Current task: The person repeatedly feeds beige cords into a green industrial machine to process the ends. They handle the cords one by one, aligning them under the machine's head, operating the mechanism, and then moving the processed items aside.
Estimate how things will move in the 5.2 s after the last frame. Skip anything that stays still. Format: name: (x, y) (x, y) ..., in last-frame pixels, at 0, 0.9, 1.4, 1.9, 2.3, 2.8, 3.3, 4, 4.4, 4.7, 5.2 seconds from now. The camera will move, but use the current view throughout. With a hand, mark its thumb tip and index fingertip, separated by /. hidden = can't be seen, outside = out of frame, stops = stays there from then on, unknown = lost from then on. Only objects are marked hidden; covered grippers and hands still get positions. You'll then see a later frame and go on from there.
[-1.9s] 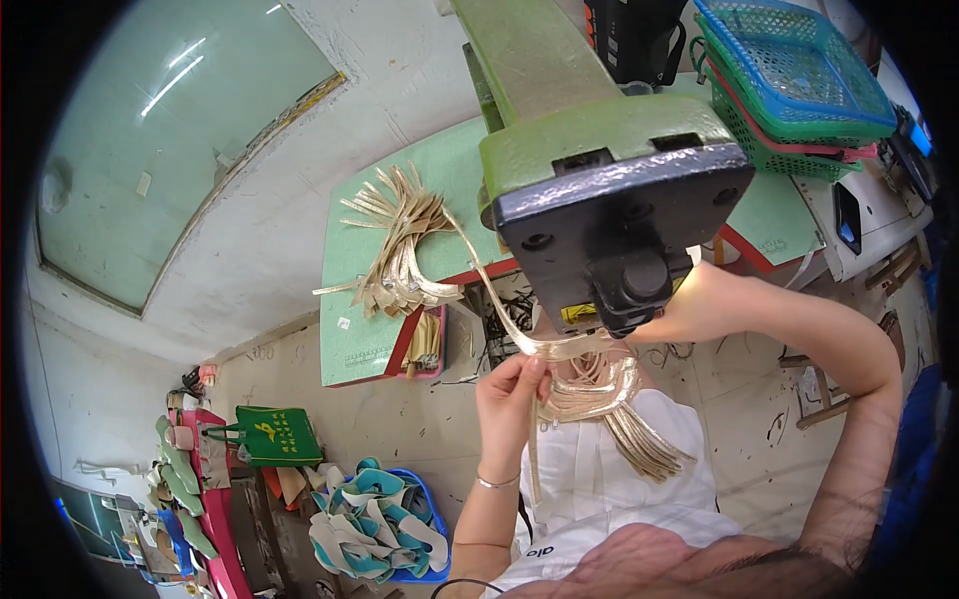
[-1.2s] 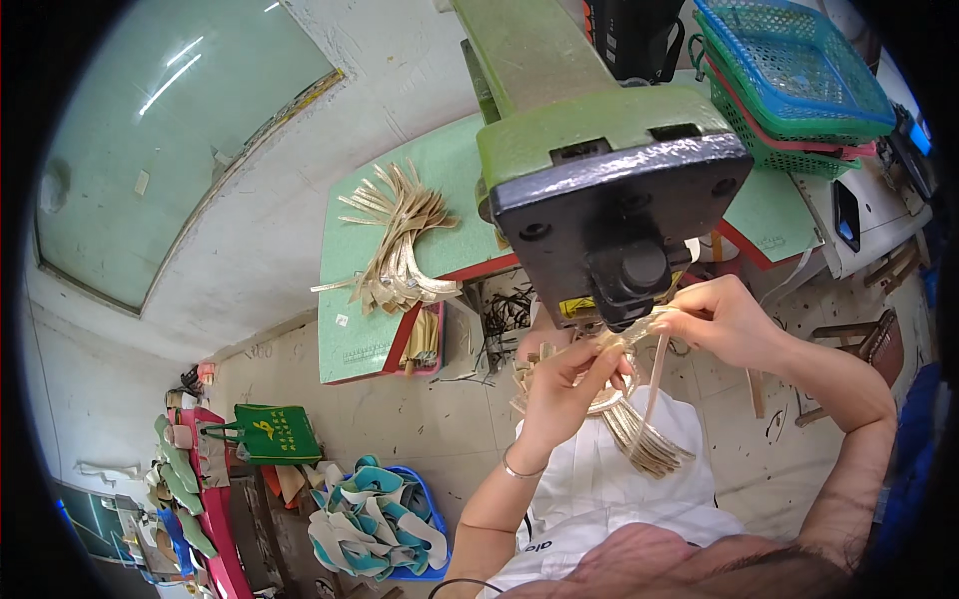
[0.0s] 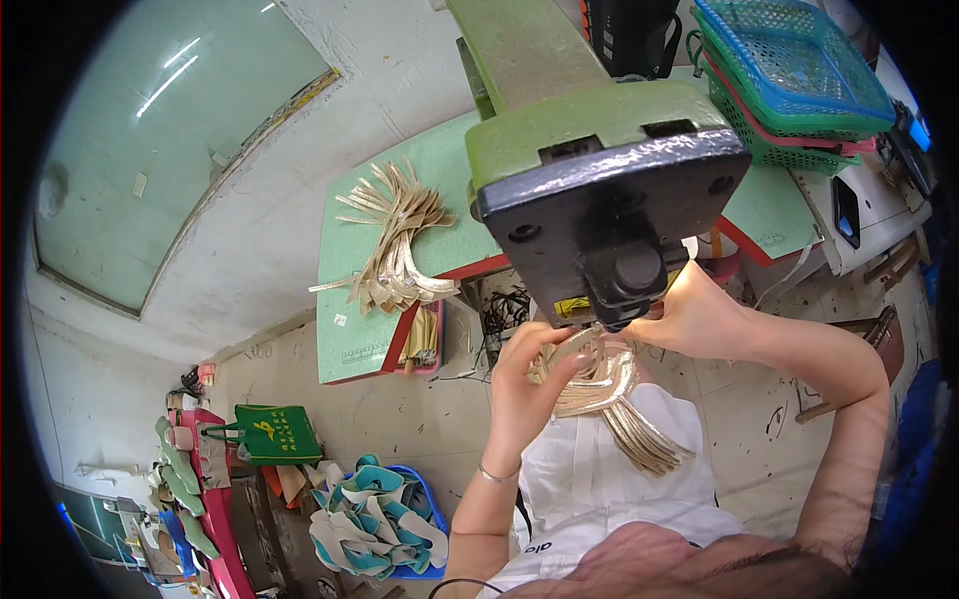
gold multi-strand strap piece: (593, 337) (571, 341) (553, 351) (589, 339) (516, 351) (366, 274) hidden hidden hidden hidden hidden
gold multi-strand strap piece: hidden hidden hidden hidden hidden hidden (547, 391) (619, 348) (612, 337) (556, 338) (519, 338)
left hand: (578, 351)/(565, 344) (526, 367)/(546, 385) (488, 386)/(512, 399) (581, 351)/(575, 348) (490, 374)/(507, 383) (401, 222)/(377, 223) (530, 383)/(516, 376) (591, 370)/(597, 382) (574, 347)/(586, 357) (485, 322)/(501, 339) (625, 350)/(634, 336)
right hand: (614, 329)/(607, 309) (649, 289)/(671, 327) (620, 332)/(636, 342) (620, 338)/(649, 333) (613, 345)/(615, 359) (613, 375)/(612, 385) (573, 416)/(571, 404) (653, 350)/(651, 338) (645, 311)/(626, 284) (642, 320)/(620, 290) (627, 327)/(604, 290)

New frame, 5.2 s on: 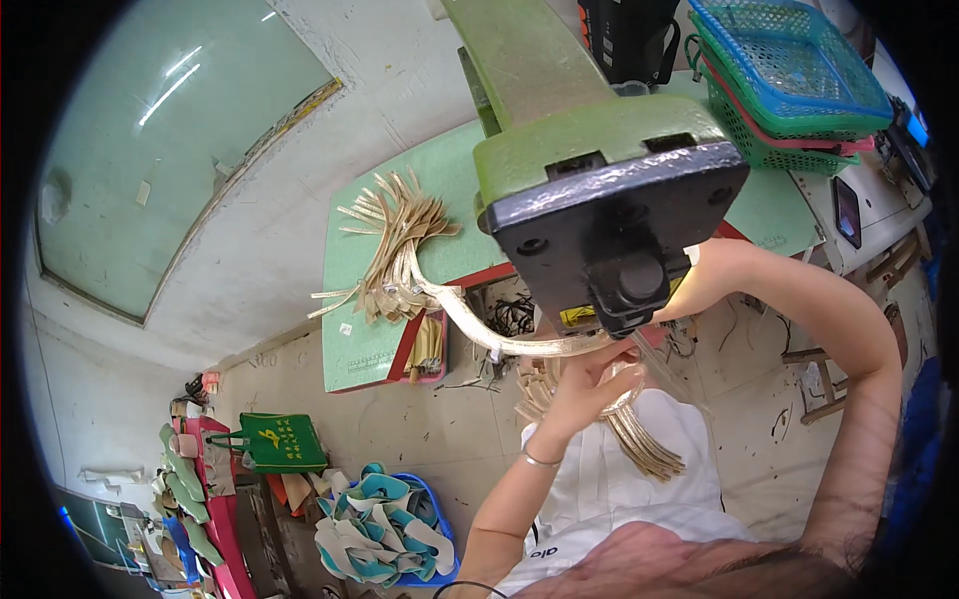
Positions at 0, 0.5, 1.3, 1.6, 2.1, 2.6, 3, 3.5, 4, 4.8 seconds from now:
gold multi-strand strap piece: (524, 346) (528, 339) (640, 333) (647, 330) (583, 344) (616, 347) (585, 348) (554, 364) (590, 341) (350, 292)
left hand: (630, 356)/(638, 342) (569, 361)/(584, 361) (612, 358)/(618, 354) (606, 344)/(609, 350) (551, 364)/(557, 365) (594, 347)/(595, 361) (554, 365)/(570, 380) (506, 392)/(529, 413) (575, 350)/(567, 346) (317, 294)/(329, 286)
right hand: (631, 334)/(608, 297) (626, 333)/(600, 290) (662, 338)/(657, 337) (672, 333)/(656, 351) (620, 336)/(621, 339) (650, 330)/(666, 322) (678, 284)/(694, 321) (636, 325)/(656, 345) (614, 341)/(636, 335) (713, 298)/(706, 295)

